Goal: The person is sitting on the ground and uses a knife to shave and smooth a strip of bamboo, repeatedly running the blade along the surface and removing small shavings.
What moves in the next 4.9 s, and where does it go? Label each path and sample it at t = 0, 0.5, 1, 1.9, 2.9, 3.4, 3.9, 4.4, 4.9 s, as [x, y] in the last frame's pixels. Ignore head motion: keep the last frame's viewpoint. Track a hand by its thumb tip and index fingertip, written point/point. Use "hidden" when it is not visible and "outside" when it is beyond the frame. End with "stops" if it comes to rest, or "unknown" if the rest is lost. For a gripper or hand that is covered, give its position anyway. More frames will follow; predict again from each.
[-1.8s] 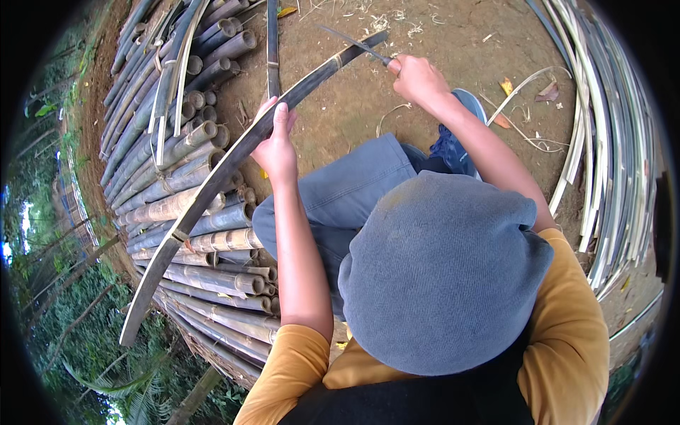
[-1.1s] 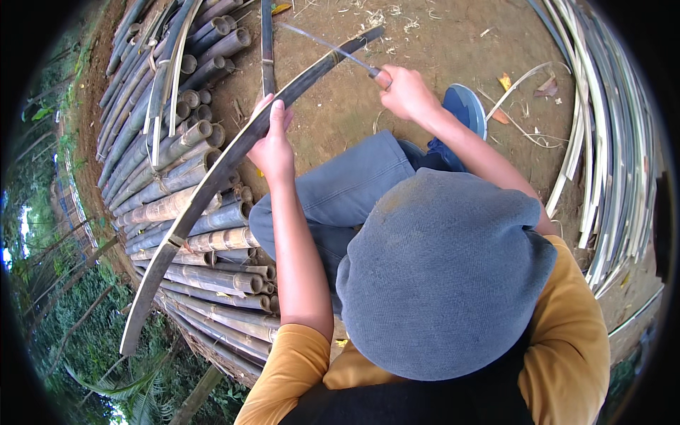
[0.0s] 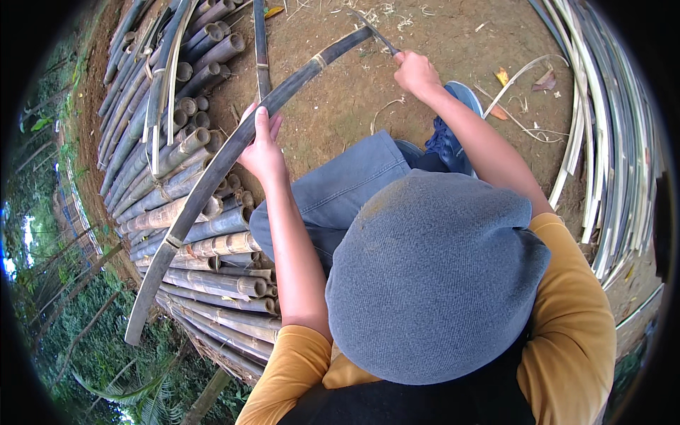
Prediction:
long knife with reddish handle: [382, 38] [363, 53] [363, 50] [356, 54] [364, 46] [366, 48] [372, 39] [380, 42] [386, 44]
right hand: [402, 66]/[403, 63] [391, 75]/[396, 76] [390, 70]/[394, 71] [387, 76]/[390, 75] [387, 62]/[393, 62] [392, 65]/[395, 65] [391, 56]/[395, 57] [398, 61]/[402, 60] [406, 65]/[409, 68]

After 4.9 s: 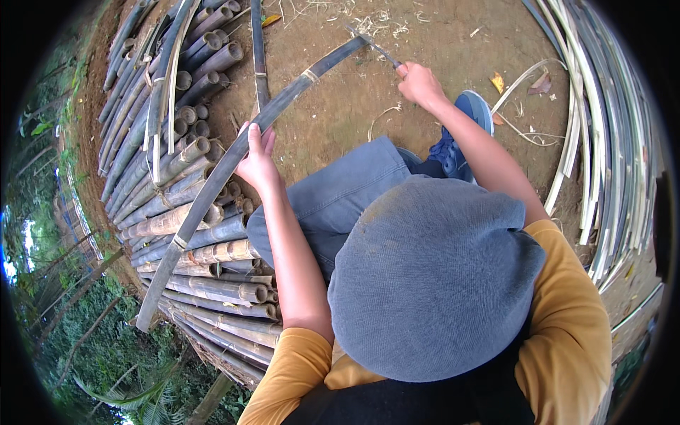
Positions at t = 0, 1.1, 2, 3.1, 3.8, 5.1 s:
split bamboo strip: [239, 147] [256, 198] [249, 183] [244, 179] [244, 181] [273, 214]
long knife with reddish handle: [382, 52] [390, 60] [377, 62] [365, 72] [379, 62] [414, 73]
left hand: [253, 126]/[248, 124] [287, 156]/[280, 146] [265, 157]/[260, 149] [257, 159]/[252, 152] [260, 159]/[253, 151] [305, 184]/[304, 173]
right hand: [402, 73]/[405, 75] [417, 72]/[423, 73] [401, 79]/[406, 78] [393, 88]/[397, 87] [402, 78]/[407, 79] [441, 89]/[451, 90]

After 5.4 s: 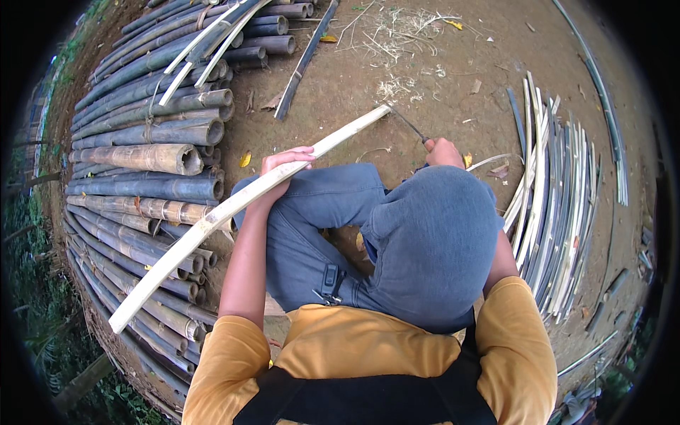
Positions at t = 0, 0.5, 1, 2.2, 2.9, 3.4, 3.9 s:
split bamboo strip: [268, 181] [269, 182] [289, 154] [237, 21] [253, 4] [211, 41] [190, 61]
long knife with reddish handle: [413, 127] [409, 123] [412, 109] [446, 67] [452, 61] [409, 77] [425, 94]
left hand: [306, 169]/[312, 160] [313, 176]/[312, 164] [334, 139]/[330, 119] outside outside [188, 2]/[199, 31] [166, 29]/[182, 57]
right hand: [430, 148]/[437, 151] [422, 139]/[430, 142] [424, 126]/[435, 134] [465, 100]/[458, 90] [468, 94]/[479, 97] [406, 114]/[415, 121] [423, 134]/[427, 136]

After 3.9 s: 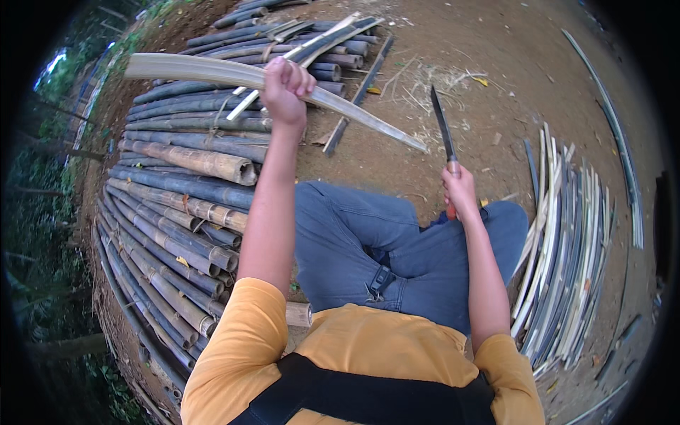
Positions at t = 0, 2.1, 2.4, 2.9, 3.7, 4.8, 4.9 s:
split bamboo strip: [289, 85] [301, 106] [304, 110] [309, 109] [300, 101] [299, 93] [302, 89]
long knife with reddish handle: [446, 140] [392, 146] [398, 140] [399, 144] [399, 149] [391, 144] [400, 144]
left hand: [277, 57]/[284, 81] [282, 74]/[292, 96] [293, 78]/[302, 99] [308, 77]/[312, 102] [296, 70]/[300, 91] [293, 62]/[295, 84] [296, 61]/[298, 82]
right hand: [443, 173]/[446, 175] [398, 176]/[402, 177] [404, 172]/[409, 172] [406, 180]/[412, 178] [405, 189]/[412, 187] [400, 185]/[406, 180] [403, 185]/[409, 181]

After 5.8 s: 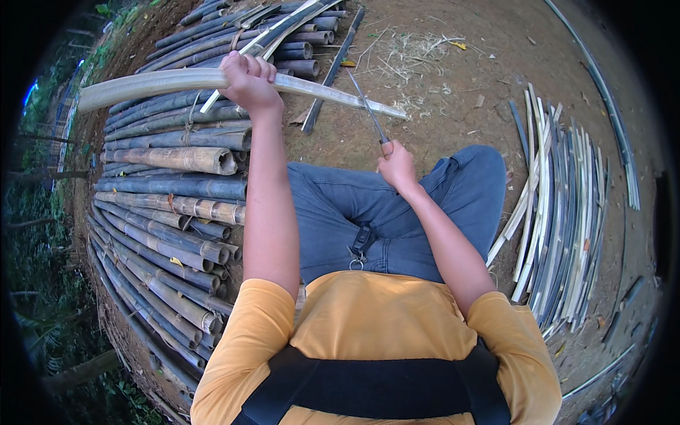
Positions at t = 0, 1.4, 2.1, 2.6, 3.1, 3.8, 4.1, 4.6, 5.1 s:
split bamboo strip: [251, 80] [258, 71] [264, 69] [263, 78] [257, 80] [257, 79] [254, 79] stops
long knife with reddish handle: [373, 117] [379, 118] [381, 120] [387, 125] [388, 124] [373, 120] [382, 121] [371, 119] [368, 118]
left hand: [233, 53]/[242, 71] [242, 43]/[251, 65] [256, 39]/[260, 58] [254, 48]/[260, 69] [247, 52]/[254, 72] [248, 49]/[253, 70] [246, 50]/[252, 68] [239, 55]/[246, 74] [237, 55]/[247, 76]

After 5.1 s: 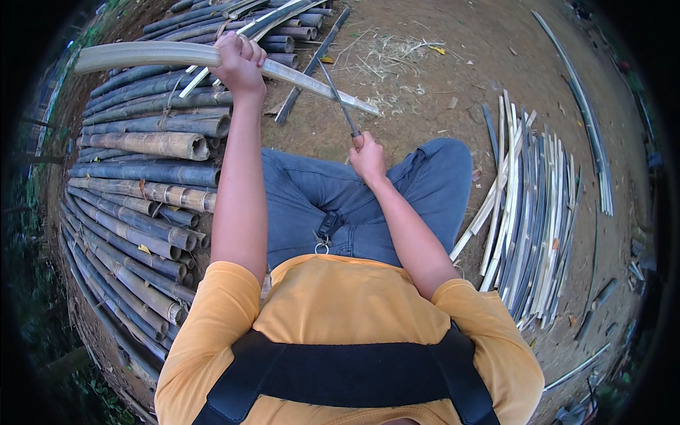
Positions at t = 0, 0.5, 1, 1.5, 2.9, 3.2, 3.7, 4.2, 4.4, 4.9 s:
long knife with reddish handle: [344, 109] [346, 108] [355, 110] [363, 116] [366, 115] [361, 114] [369, 120] [367, 121] [354, 113] [363, 114]
left hand: [230, 32]/[236, 53] [235, 32]/[240, 52] [237, 32]/[241, 53] [236, 33]/[241, 53] [234, 35]/[238, 55] [225, 39]/[231, 57] [229, 34]/[235, 54] [222, 39]/[229, 59] stops
right hand: [356, 147]/[362, 143] [358, 146]/[364, 143] [361, 146]/[368, 144] [363, 146]/[369, 143] [361, 147]/[367, 146] [363, 143]/[367, 144] [366, 146]/[372, 145] [367, 143]/[369, 146] [362, 141]/[366, 144] [367, 138]/[368, 142]

